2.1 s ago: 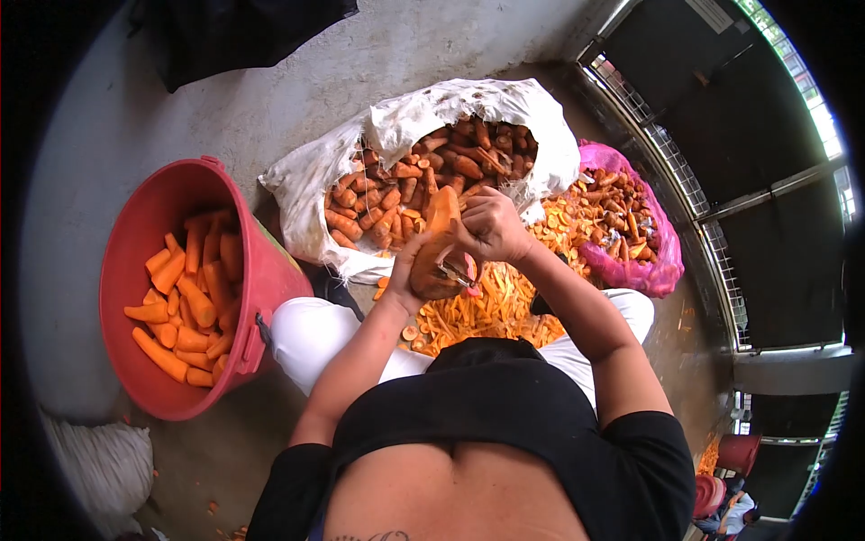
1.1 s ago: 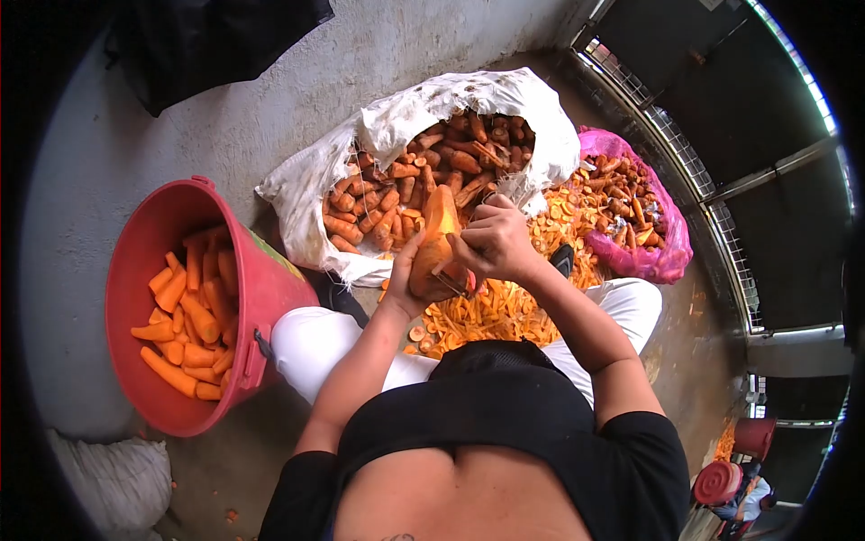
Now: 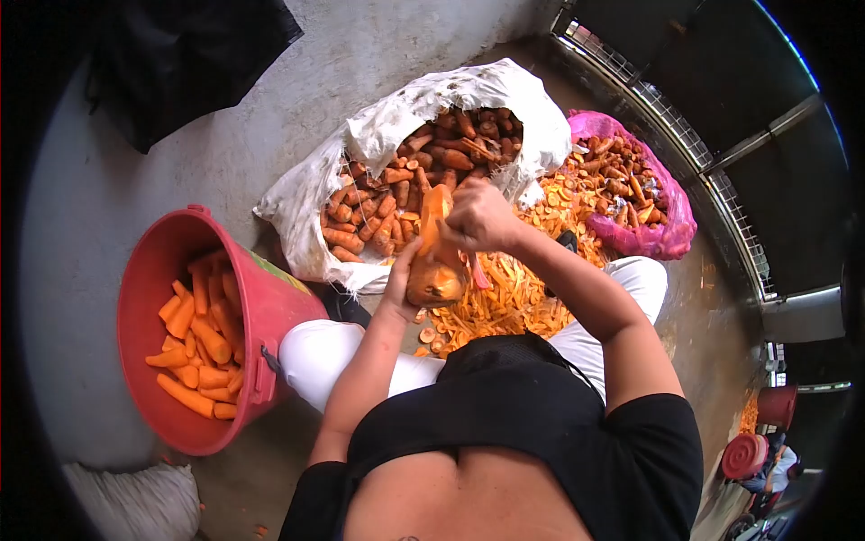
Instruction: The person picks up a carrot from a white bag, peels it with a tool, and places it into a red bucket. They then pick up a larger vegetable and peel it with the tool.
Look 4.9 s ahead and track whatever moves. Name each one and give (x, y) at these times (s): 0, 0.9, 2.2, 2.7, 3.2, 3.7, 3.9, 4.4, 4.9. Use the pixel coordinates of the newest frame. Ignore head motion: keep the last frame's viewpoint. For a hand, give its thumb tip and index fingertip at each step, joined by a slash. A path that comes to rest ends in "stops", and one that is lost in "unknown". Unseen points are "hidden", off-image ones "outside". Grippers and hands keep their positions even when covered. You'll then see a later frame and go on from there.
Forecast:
metal vegetable peeler: (447, 246) (453, 277) (472, 186) (464, 266) (489, 191) (460, 264) (458, 275) (485, 233) (477, 253)
right hand: (447, 223)/(469, 232) (447, 236)/(473, 243) (478, 156)/(494, 171) (463, 226)/(477, 242) (494, 148)/(504, 168) (460, 227)/(474, 236) (448, 239)/(462, 246) (483, 184)/(488, 207) (472, 210)/(482, 228)

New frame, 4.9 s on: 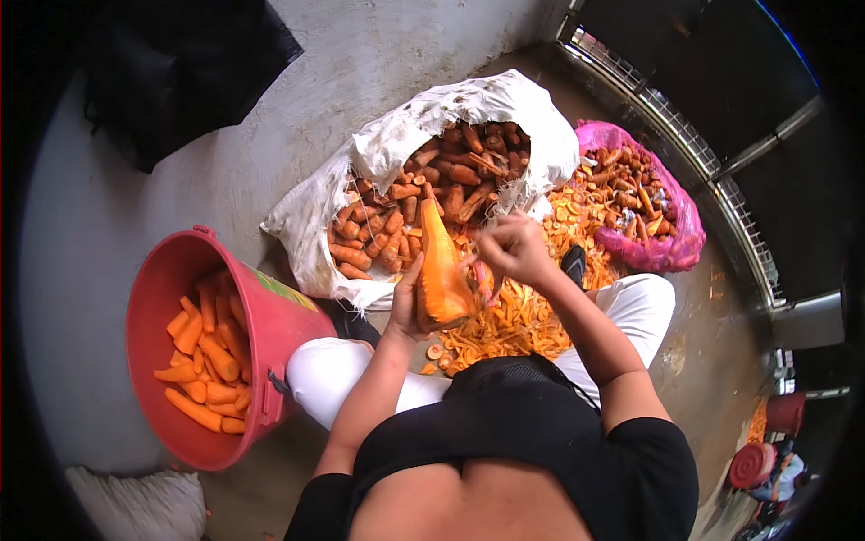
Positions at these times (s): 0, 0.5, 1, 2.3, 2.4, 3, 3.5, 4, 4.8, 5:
large carrot: (441, 270) (449, 274) (445, 267) (449, 272) (448, 272) (445, 272) (456, 290) (435, 259) (406, 257) (414, 269)
metal vegetable peeler: (481, 281) (474, 201) (467, 293) (466, 272) (465, 285) (479, 234) (502, 158) (484, 245) (501, 230) (521, 240)
left hand: (418, 254)/(452, 247) (433, 262)/(465, 264) (428, 252)/(460, 259) (429, 255)/(455, 257) (427, 256)/(453, 259) (426, 250)/(468, 251) (443, 266)/(482, 269) (412, 243)/(441, 234) (374, 246)/(415, 235) (382, 253)/(420, 244)
right hand: (476, 238)/(487, 255) (475, 164)/(492, 182) (454, 266)/(480, 267) (457, 233)/(484, 244) (451, 250)/(478, 255) (483, 196)/(486, 217) (507, 128)/(515, 150) (475, 244)/(473, 239) (503, 227)/(501, 207) (539, 210)/(515, 210)

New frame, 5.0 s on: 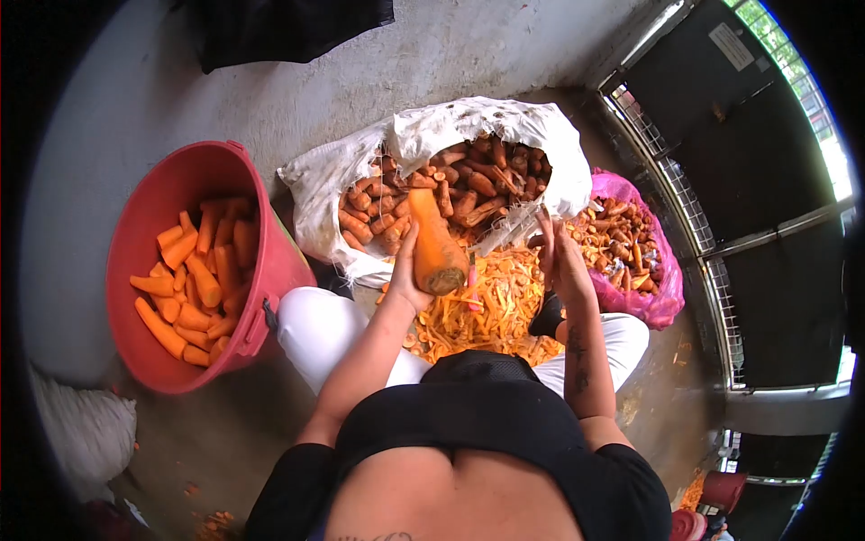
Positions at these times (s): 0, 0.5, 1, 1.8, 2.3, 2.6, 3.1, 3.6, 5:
large carrot: (435, 245) (458, 257) (459, 265) (472, 271) (473, 267) (481, 271) (478, 265) (489, 269) (464, 262)
metal vegetable peeler: (537, 246) (517, 264) (487, 286) (530, 216) (499, 254) (536, 193) (507, 227) (516, 233) (483, 286)
left hand: (413, 220)/(445, 224) (445, 237)/(465, 246) (450, 246)/(474, 249) (458, 253)/(482, 258) (460, 246)/(484, 256) (469, 251)/(491, 264) (467, 244)/(492, 257) (486, 271)/(497, 267) (454, 241)/(481, 248)
right hand: (561, 224)/(537, 220) (523, 232)/(524, 255) (483, 251)/(507, 266) (540, 184)/(543, 208) (493, 221)/(509, 233) (539, 166)/(546, 183) (512, 194)/(523, 208) (515, 199)/(528, 215) (477, 246)/(493, 258)

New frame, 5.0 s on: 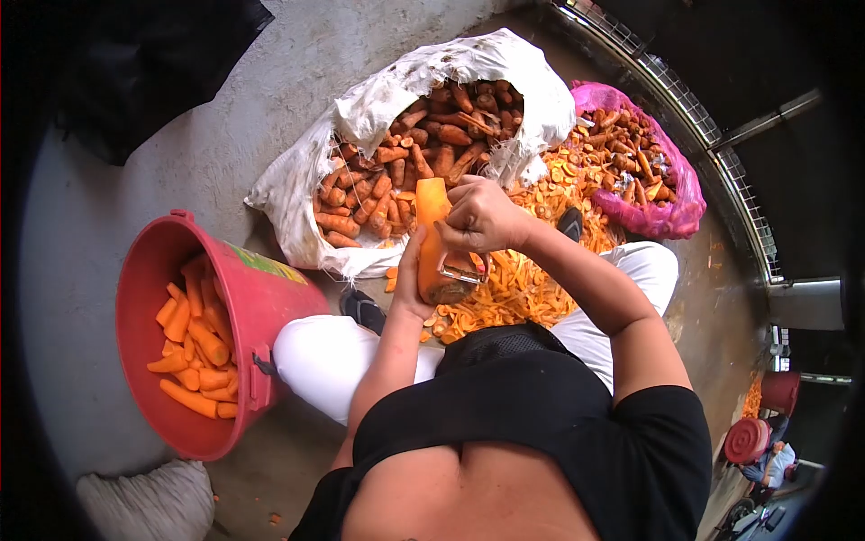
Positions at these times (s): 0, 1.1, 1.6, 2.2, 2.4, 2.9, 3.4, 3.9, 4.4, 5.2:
large carrot: (438, 243) (433, 237) (455, 254) (442, 238) (447, 245) (446, 237) (448, 248) (451, 239) (454, 248) (440, 237)
metal vegetable peeler: (464, 268) (463, 279) (475, 172) (466, 269) (467, 196) (477, 252) (475, 201) (478, 269) (489, 149) (449, 220)
left hand: (418, 224)/(453, 220) (414, 227)/(449, 217) (435, 243)/(470, 232) (417, 229)/(451, 224) (421, 231)/(454, 228) (419, 227)/(457, 218) (423, 240)/(456, 233) (424, 230)/(464, 223) (424, 243)/(464, 239) (408, 230)/(444, 226)
right hand: (443, 225)/(466, 232) (445, 242)/(466, 243) (479, 136)/(492, 147) (448, 228)/(476, 234) (458, 152)/(473, 170) (466, 205)/(483, 220) (475, 163)/(494, 179) (467, 227)/(486, 239) (487, 117)/(503, 132) (442, 183)/(469, 195)

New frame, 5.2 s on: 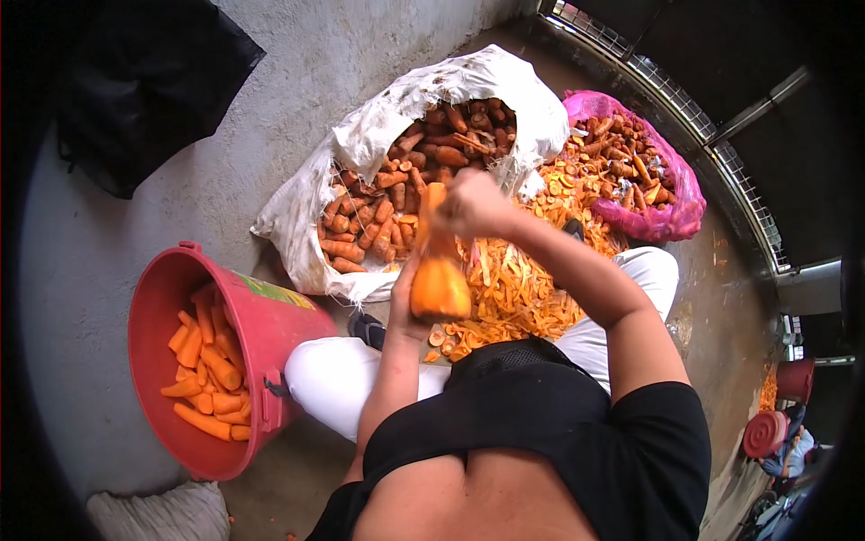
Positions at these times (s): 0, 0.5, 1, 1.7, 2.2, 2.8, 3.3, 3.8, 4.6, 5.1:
large carrot: (438, 260) (446, 261) (435, 258) (449, 259) (441, 266) (433, 261) (444, 263) (449, 268) (443, 262) (454, 275)
metal vegetable peeler: (445, 243) (479, 237) (469, 261) (496, 256) (460, 238) (480, 246) (457, 305) (514, 131) (507, 227) (470, 284)
left hand: (407, 255)/(441, 249) (413, 254)/(451, 245) (403, 254)/(433, 244) (430, 254)/(455, 247) (425, 263)/(445, 253) (404, 262)/(435, 249) (420, 261)/(443, 253) (425, 262)/(454, 253) (415, 262)/(449, 246) (428, 266)/(462, 258)
right hand: (436, 207)/(462, 218) (466, 190)/(479, 203) (464, 241)/(461, 267) (483, 215)/(479, 210) (436, 208)/(424, 196) (471, 226)/(463, 223) (437, 269)/(421, 262) (525, 101)/(526, 94) (505, 191)/(492, 212) (452, 245)/(444, 246)

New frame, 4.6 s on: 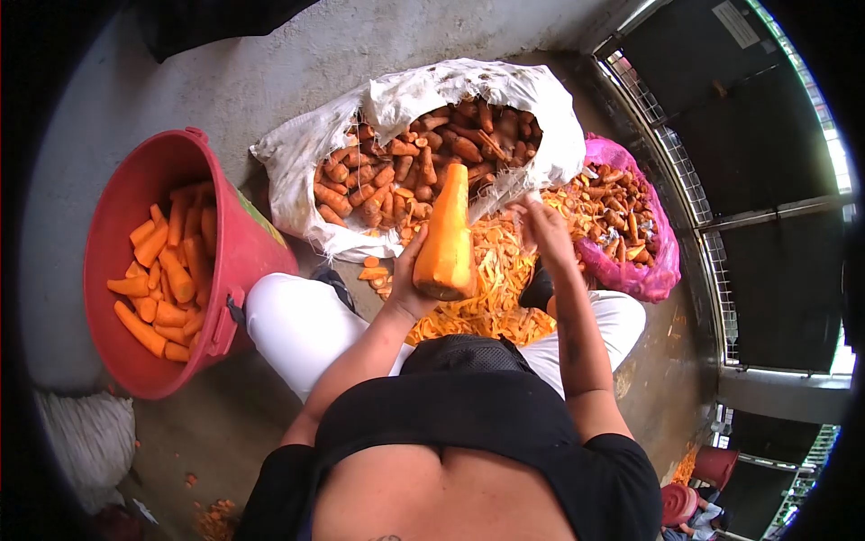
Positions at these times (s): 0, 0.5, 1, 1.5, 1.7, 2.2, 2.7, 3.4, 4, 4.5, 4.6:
metal vegetable peeler: (516, 227) (472, 265) (492, 249) (457, 274) (456, 275) (518, 173) (467, 264) (461, 250) (466, 257) (508, 161) (486, 201)
right hand: (529, 195)/(507, 209) (469, 223)/(457, 222) (485, 206)/(502, 226) (442, 239)/(467, 244) (440, 238)/(460, 239) (522, 137)/(526, 162) (453, 226)/(479, 235) (445, 208)/(464, 213) (454, 211)/(478, 227) (502, 128)/(517, 148) (478, 165)/(495, 184)

